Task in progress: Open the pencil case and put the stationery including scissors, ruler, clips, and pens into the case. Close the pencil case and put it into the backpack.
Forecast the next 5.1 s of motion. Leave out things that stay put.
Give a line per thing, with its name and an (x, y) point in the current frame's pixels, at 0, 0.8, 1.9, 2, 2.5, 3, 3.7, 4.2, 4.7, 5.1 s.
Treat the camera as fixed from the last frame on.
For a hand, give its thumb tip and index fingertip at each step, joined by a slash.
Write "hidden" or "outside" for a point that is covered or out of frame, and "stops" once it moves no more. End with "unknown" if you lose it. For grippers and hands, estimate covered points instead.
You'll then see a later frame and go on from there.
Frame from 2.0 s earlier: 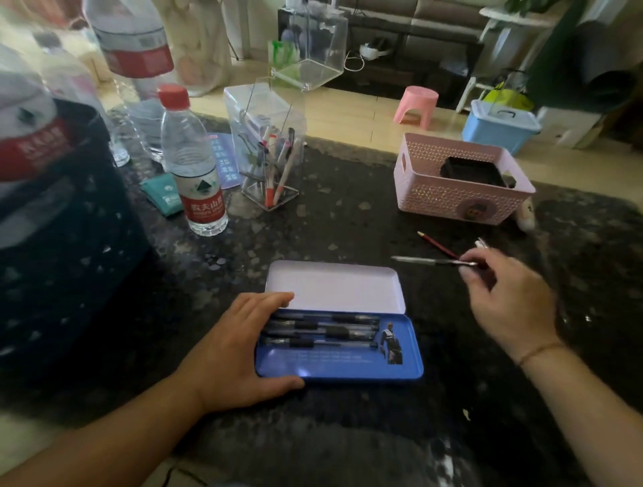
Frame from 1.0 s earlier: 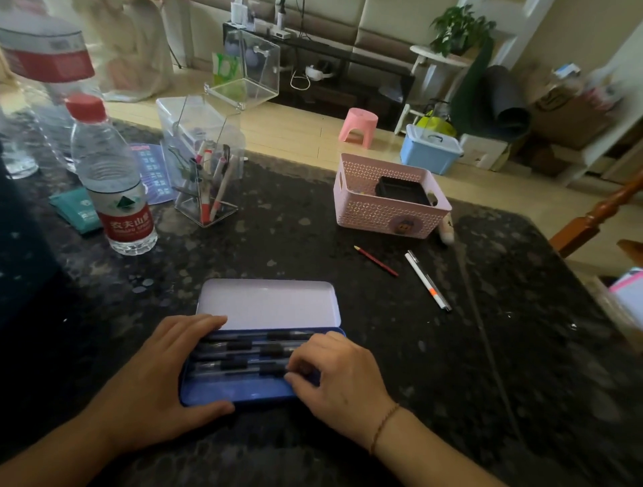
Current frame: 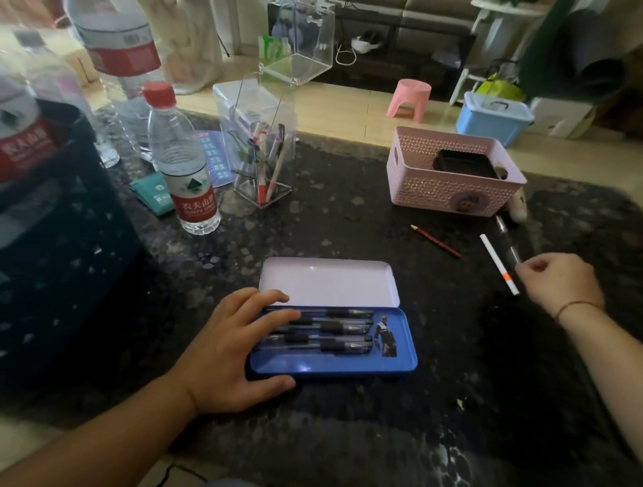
blue tin pencil case: (333, 336) (333, 336) (333, 336) (333, 336) (333, 336) (333, 336) (333, 336) (337, 342) (337, 350) (342, 345)
black gel pen: (510, 246) (311, 356) (311, 358) (311, 358) (311, 358) (311, 358) (311, 358) (311, 358) hidden hidden
white pen with orange band: (499, 264) (499, 264) (324, 378) (325, 352) (315, 367) (314, 368) (314, 368) (314, 368) hidden hidden
red pencil: (436, 241) (436, 241) (436, 241) (436, 241) (436, 241) (433, 240) (323, 351) (331, 354) hidden hidden
left hand: (296, 379)/(300, 313) (276, 350)/(287, 299) (263, 349)/(285, 300) (263, 348)/(285, 300) (280, 349)/(289, 301) (281, 353)/(288, 300) (274, 321)/(263, 278) (236, 284)/(246, 257) (264, 342)/(249, 353) (276, 342)/(260, 351)
right hand: (520, 267)/(520, 271) (339, 365)/(343, 354) (368, 371)/(366, 361) (369, 364)/(364, 351) (361, 379)/(353, 358) (432, 248)/(448, 239) (348, 356)/(348, 345) (438, 271)/(421, 266) (405, 336)/(417, 323) (396, 335)/(408, 336)

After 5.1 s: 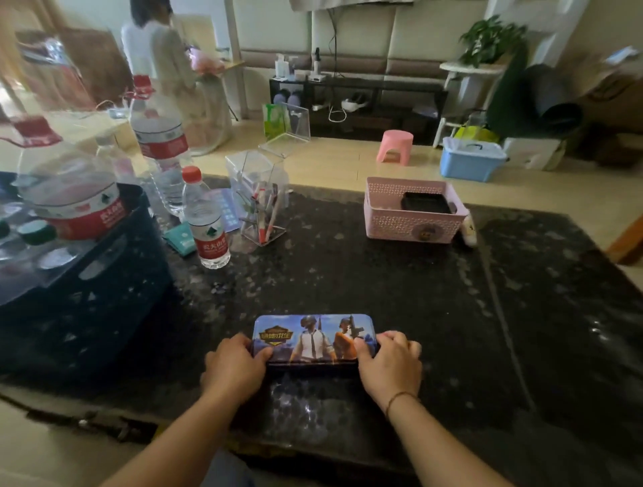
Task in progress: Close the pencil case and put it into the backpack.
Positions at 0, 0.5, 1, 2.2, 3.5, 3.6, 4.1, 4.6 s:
blue tin pencil case: (314, 339) (396, 222) outside hidden hidden hidden hidden hidden
left hand: (269, 344)/(257, 352) (353, 221)/(346, 220) outside unknown
right hand: (359, 335)/(371, 338) (439, 225)/(448, 225) outside unknown

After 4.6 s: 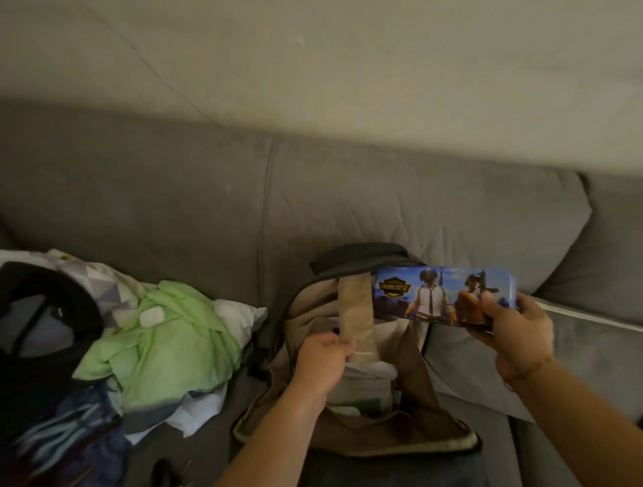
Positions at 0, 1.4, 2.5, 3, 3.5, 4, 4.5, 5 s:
blue tin pencil case: (444, 296) (419, 285) (364, 313) hidden hidden hidden hidden hidden
dark gray backpack: (360, 387) (362, 376) (355, 378) (346, 379) (348, 380) (347, 379) (351, 375) (342, 340)
left hand: (353, 339)/(356, 356) (321, 337)/(352, 259) (324, 318)/(344, 271) (338, 338)/(340, 328) (341, 350)/(331, 343) (339, 340)/(329, 342) (237, 387)/(235, 344) (297, 377)/(246, 316)
right hand: (482, 294)/(490, 287) (430, 300)/(429, 264) (390, 253)/(376, 258) (373, 363)/(381, 347) (342, 342)/(353, 349) (347, 342)/(363, 322) (501, 447)/(490, 395) (406, 344)/(454, 309)

